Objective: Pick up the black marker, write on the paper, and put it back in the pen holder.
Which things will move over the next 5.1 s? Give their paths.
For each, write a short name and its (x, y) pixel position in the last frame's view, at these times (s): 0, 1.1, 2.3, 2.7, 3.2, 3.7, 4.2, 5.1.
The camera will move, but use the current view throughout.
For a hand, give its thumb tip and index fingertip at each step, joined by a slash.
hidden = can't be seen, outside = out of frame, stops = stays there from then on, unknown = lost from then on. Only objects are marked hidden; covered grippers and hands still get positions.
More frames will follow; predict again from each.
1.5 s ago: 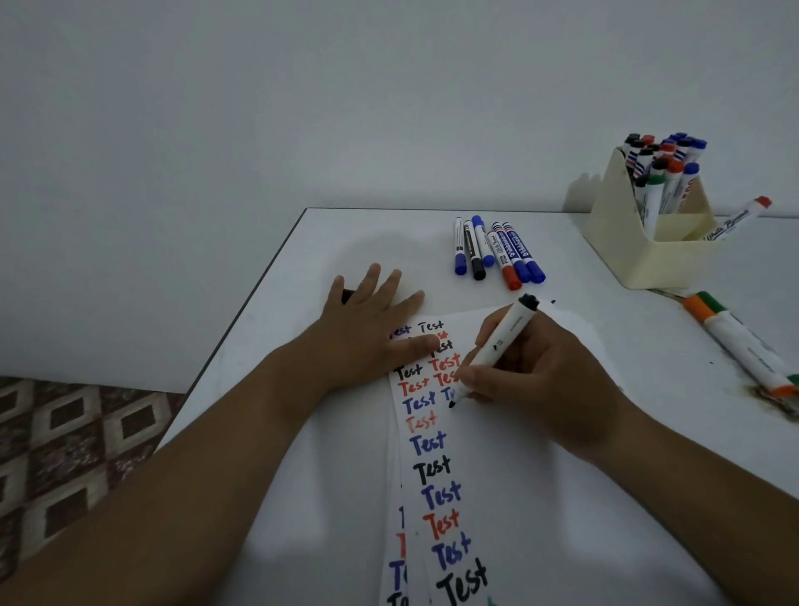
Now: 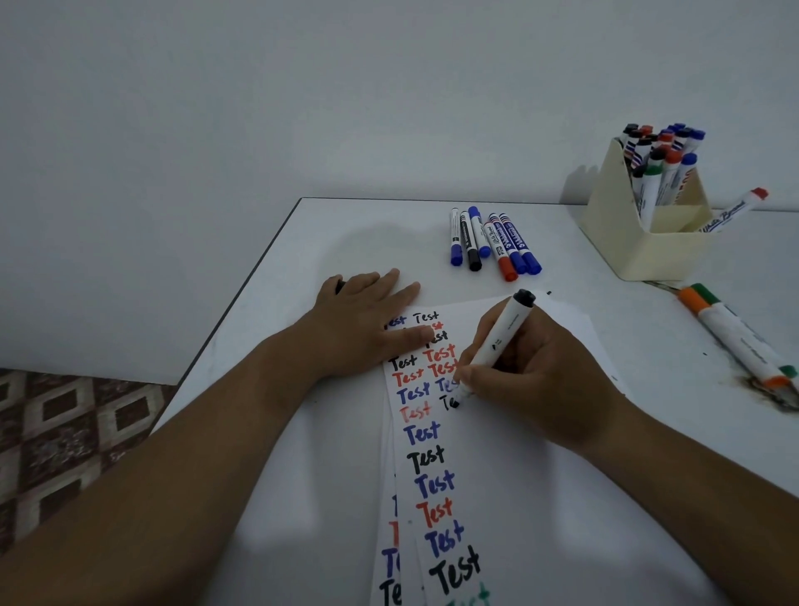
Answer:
thick white marker with black cap: (496, 342) (505, 335) (540, 297) (513, 299) (493, 314) (505, 309) (521, 288) (724, 117)
left hand: (428, 332)/(415, 280) (429, 333)/(415, 280) (390, 284)/(394, 275) (418, 304)/(423, 292) (429, 307)/(436, 303) (444, 307)/(446, 302) (441, 310)/(422, 272) (433, 318)/(412, 276)
right hand: (457, 372)/(473, 349) (470, 366)/(487, 346) (510, 315)/(518, 293) (510, 314)/(499, 288) (486, 329)/(477, 300) (494, 328)/(482, 299) (521, 295)/(514, 276) (720, 111)/(729, 84)

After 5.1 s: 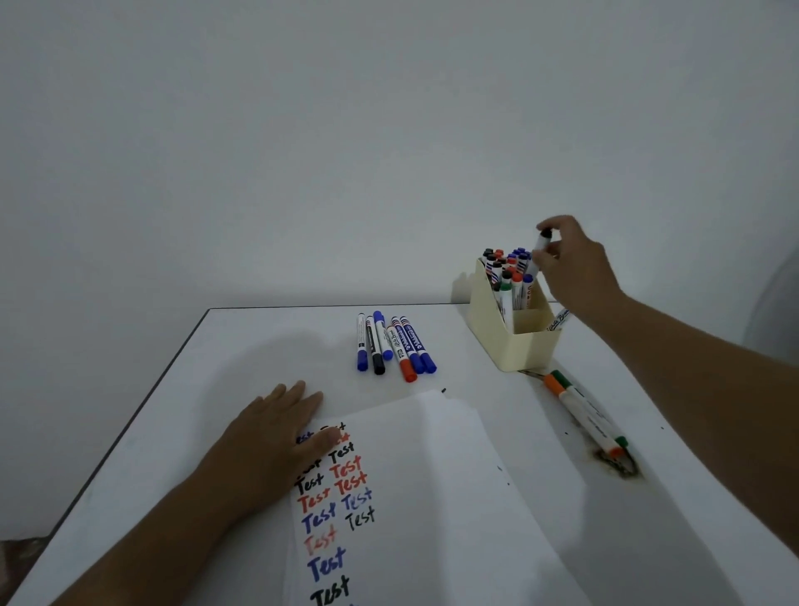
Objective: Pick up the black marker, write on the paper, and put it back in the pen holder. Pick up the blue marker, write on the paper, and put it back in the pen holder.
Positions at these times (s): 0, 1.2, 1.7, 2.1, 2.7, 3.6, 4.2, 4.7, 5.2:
thick white marker with black cap: (537, 256) (528, 281) stops
blue striped whiteboard marker: (362, 342) (358, 337) (357, 356) (340, 381) (325, 376) (359, 377) (404, 382) (426, 437) (409, 468)
left hand: (338, 432)/(320, 386) (338, 429)/(320, 383) (329, 416)/(304, 364) (304, 389)/(309, 387) (317, 382)/(291, 348) (329, 393)/(336, 390) (315, 415)/(287, 368) (328, 436)/(304, 371) (329, 437)/(308, 377)
right hand: (538, 247)/(540, 230) (370, 358)/(348, 363) (370, 355)/(348, 354) (387, 371)/(370, 365) (337, 380)/(342, 384) (338, 387)/(345, 373) (390, 381)/(391, 375) (375, 484)/(376, 464) (358, 519)/(369, 504)

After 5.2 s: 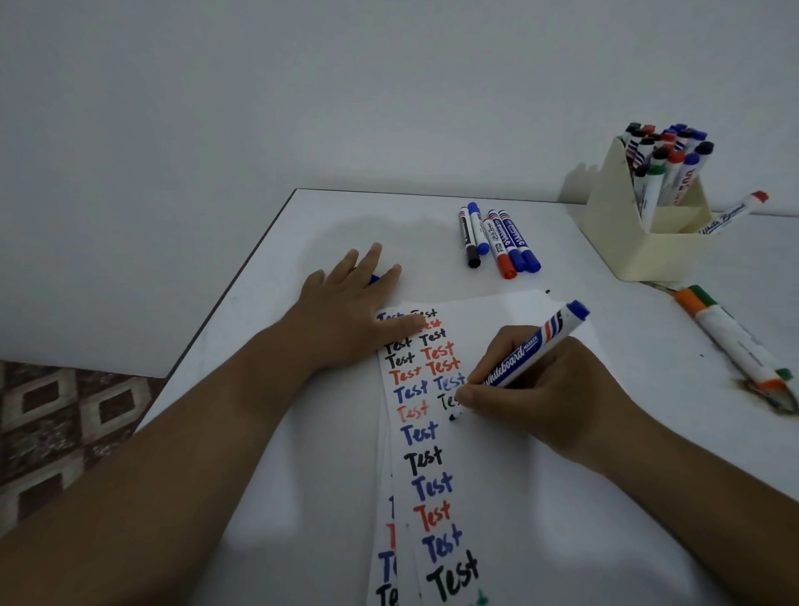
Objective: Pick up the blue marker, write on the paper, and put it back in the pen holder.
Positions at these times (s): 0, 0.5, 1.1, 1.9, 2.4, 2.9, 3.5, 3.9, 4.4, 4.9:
blue striped whiteboard marker: (523, 356) (524, 356) (532, 355) (543, 345) (539, 343) (558, 321) (535, 314) (529, 311) (514, 322) (509, 321)
left hand: (421, 321)/(398, 261) (419, 321)/(397, 264) (419, 322)/(397, 266) (418, 321)/(397, 266) (419, 320)/(394, 266) (396, 292)/(385, 260) (407, 292)/(436, 289) (416, 297)/(443, 292) (422, 305)/(443, 305) (426, 301)/(440, 300)
right hand: (461, 396)/(471, 386) (462, 393)/(468, 384) (461, 389)/(481, 384) (471, 372)/(489, 372) (474, 380)/(493, 379) (503, 341)/(507, 326) (528, 322)/(517, 300) (529, 317)/(518, 297) (516, 328)/(497, 306) (505, 327)/(487, 305)

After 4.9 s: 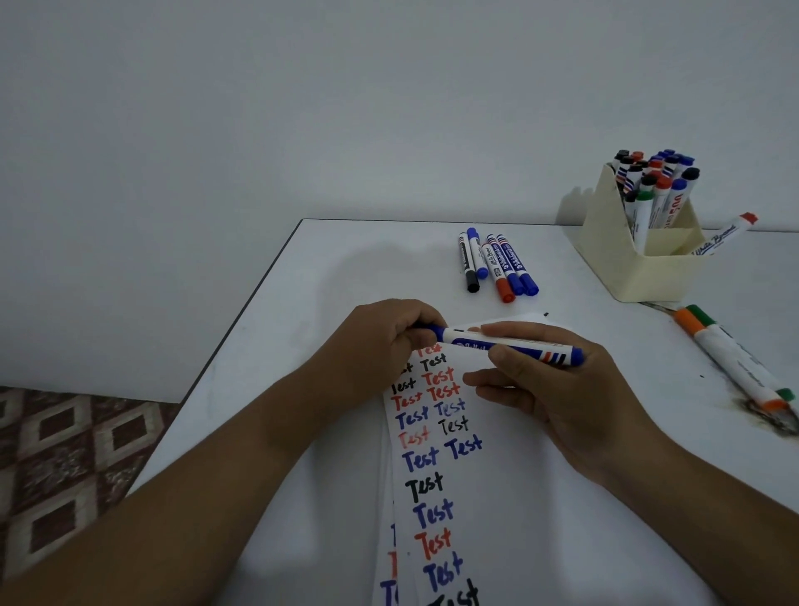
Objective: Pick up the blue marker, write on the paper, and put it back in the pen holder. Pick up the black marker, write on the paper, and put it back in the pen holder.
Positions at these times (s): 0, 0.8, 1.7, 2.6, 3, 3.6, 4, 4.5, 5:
blue striped whiteboard marker: (504, 346) (552, 256) (779, 85) (719, 173) (697, 204) stops
slim white marker with black cap: (468, 262) (468, 262) (468, 262) (468, 262) (468, 262) (461, 265) (432, 285) (425, 309) (465, 270)
left hand: (425, 327)/(439, 326) (418, 325)/(407, 297) (423, 327)/(410, 295) (424, 329)/(410, 296) (425, 331)/(411, 297) (421, 323)/(408, 294) (415, 316)/(405, 274) (414, 305)/(410, 306) (432, 312)/(410, 249)
right hand: (499, 353)/(483, 331) (558, 247)/(556, 220) outside (695, 167)/(689, 128) (501, 259)/(465, 243) (469, 281)/(457, 280) (471, 283)/(462, 268) (437, 321)/(439, 294) (458, 280)/(463, 263)

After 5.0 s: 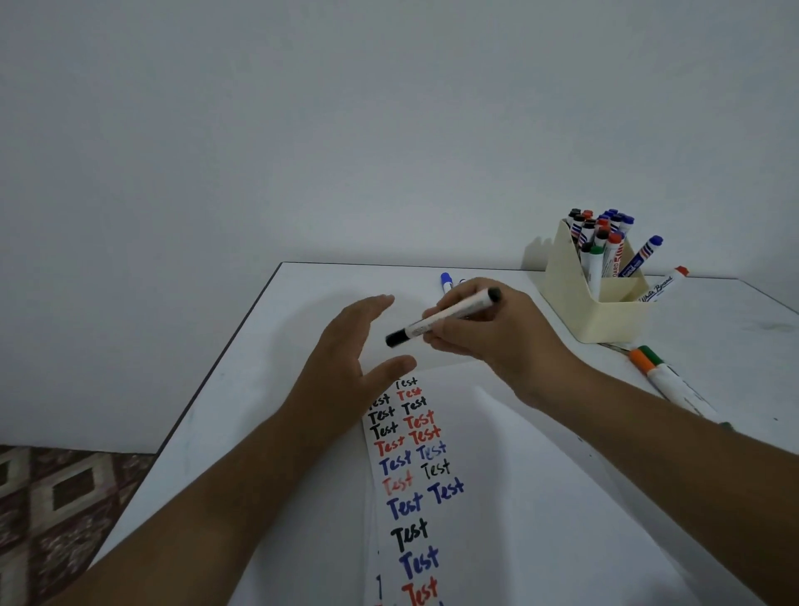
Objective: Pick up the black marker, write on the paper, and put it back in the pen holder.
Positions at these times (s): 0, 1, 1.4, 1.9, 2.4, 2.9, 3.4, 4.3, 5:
slim white marker with black cap: (443, 317) (487, 311) (510, 376) (513, 434) (504, 449) (513, 438) (511, 444) (523, 433) (529, 418)
left hand: (413, 357)/(391, 297) (399, 362)/(377, 305) (403, 383)/(372, 326) (407, 392)/(384, 337) (406, 393)/(383, 338) (406, 393)/(383, 338) (406, 393)/(383, 338) (408, 391)/(382, 339) (399, 367)/(372, 338)
right hand: (437, 327)/(441, 310) (484, 303)/(478, 307) (508, 361)/(504, 366) (471, 470)/(473, 454) (463, 489)/(468, 475) (463, 473)/(478, 468) (459, 483)/(480, 482) (471, 468)/(491, 472) (483, 439)/(494, 436)

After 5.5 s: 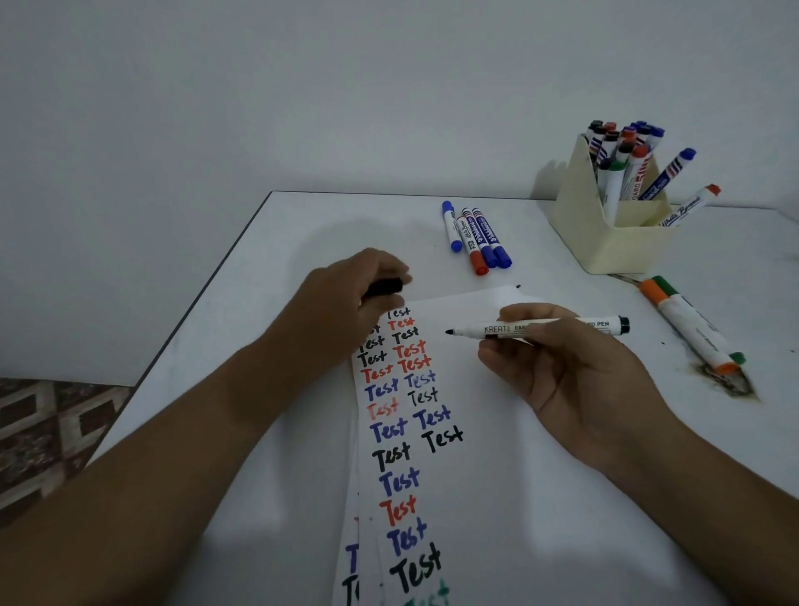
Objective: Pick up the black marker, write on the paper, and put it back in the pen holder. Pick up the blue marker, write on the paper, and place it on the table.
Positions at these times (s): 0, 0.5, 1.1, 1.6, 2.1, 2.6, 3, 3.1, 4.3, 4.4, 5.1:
slim white marker with black cap: (538, 329) (504, 328) (500, 343) (503, 332) (629, 205) (700, 112) (682, 132) (688, 119) (664, 164) stops
left hand: (398, 297)/(404, 266) (428, 338)/(433, 310) (437, 331)/(446, 321) (410, 306)/(392, 253) (407, 319)/(375, 266) stops
right hand: (519, 333)/(504, 317) (507, 337)/(500, 315) (482, 353)/(483, 334) (507, 335)/(497, 319) (628, 201)/(691, 139) (703, 94)/(732, 41) (687, 115)/(708, 70) (693, 102)/(715, 56) (485, 224)/(467, 213) (463, 242)/(447, 223) (462, 257)/(430, 253)

